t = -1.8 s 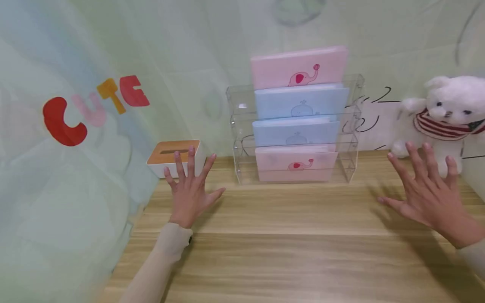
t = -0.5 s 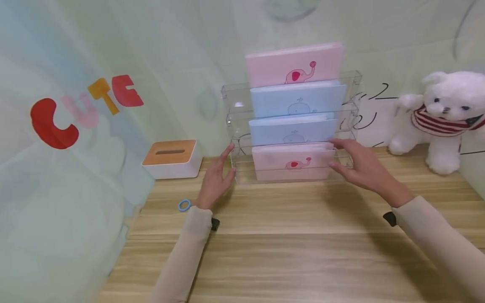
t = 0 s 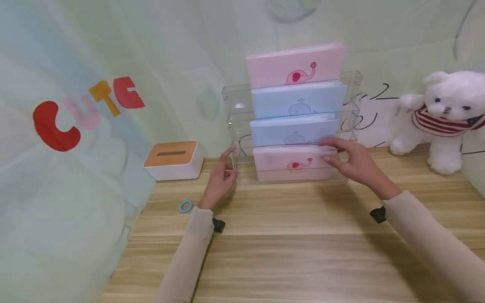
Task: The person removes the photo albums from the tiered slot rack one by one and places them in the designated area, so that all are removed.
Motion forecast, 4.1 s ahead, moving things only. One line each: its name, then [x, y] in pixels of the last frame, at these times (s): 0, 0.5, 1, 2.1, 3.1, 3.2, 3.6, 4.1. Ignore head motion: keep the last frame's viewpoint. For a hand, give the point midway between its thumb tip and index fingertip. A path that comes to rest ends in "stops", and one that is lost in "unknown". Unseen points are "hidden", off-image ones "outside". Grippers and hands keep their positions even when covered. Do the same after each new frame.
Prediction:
pink elephant photo album: [293, 163] [293, 163] [294, 163] [293, 162] [279, 199] stops
right hand: [310, 152] [304, 153] [306, 150] [310, 146] [292, 175] [290, 176] [286, 178] [289, 180]

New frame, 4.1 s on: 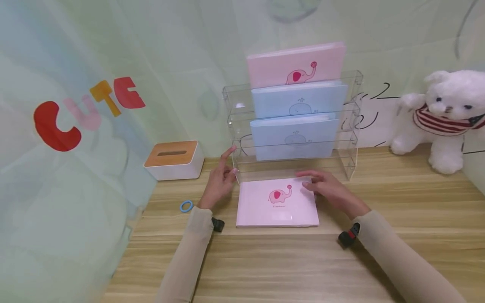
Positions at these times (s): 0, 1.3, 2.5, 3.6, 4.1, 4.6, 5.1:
blue whale photo album: [294, 138] [294, 138] [294, 138] [298, 136] [306, 124] [324, 121] [348, 149]
right hand: [289, 180] [325, 123] [304, 125] [310, 121] [323, 109] [347, 106] [370, 132]

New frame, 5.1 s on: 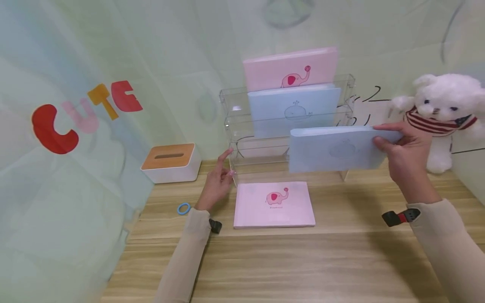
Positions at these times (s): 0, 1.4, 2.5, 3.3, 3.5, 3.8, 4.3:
blue whale photo album: [341, 149] [359, 195] [355, 200] stops
right hand: [363, 133] [369, 170] [362, 171] [347, 124] [342, 116] [334, 103] [325, 92]

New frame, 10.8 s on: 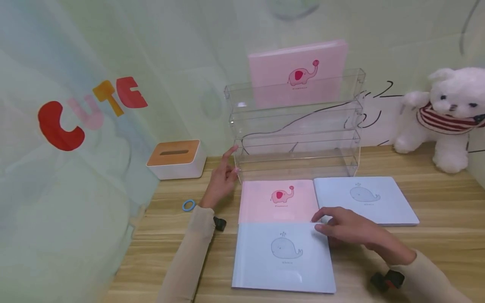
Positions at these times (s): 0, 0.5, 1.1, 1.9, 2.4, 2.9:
right hand: [303, 224] [311, 210] [317, 170] [335, 99] [341, 63] [335, 47]

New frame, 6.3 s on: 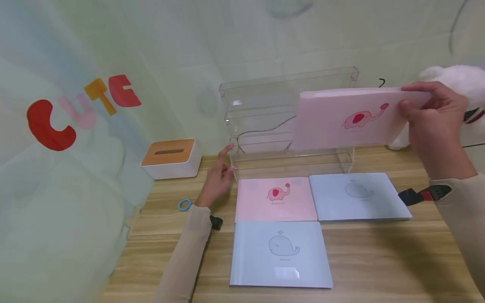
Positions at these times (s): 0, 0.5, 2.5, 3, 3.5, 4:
pink elephant photo album: hidden [381, 156] [385, 241] [383, 248] [381, 255] [379, 252]

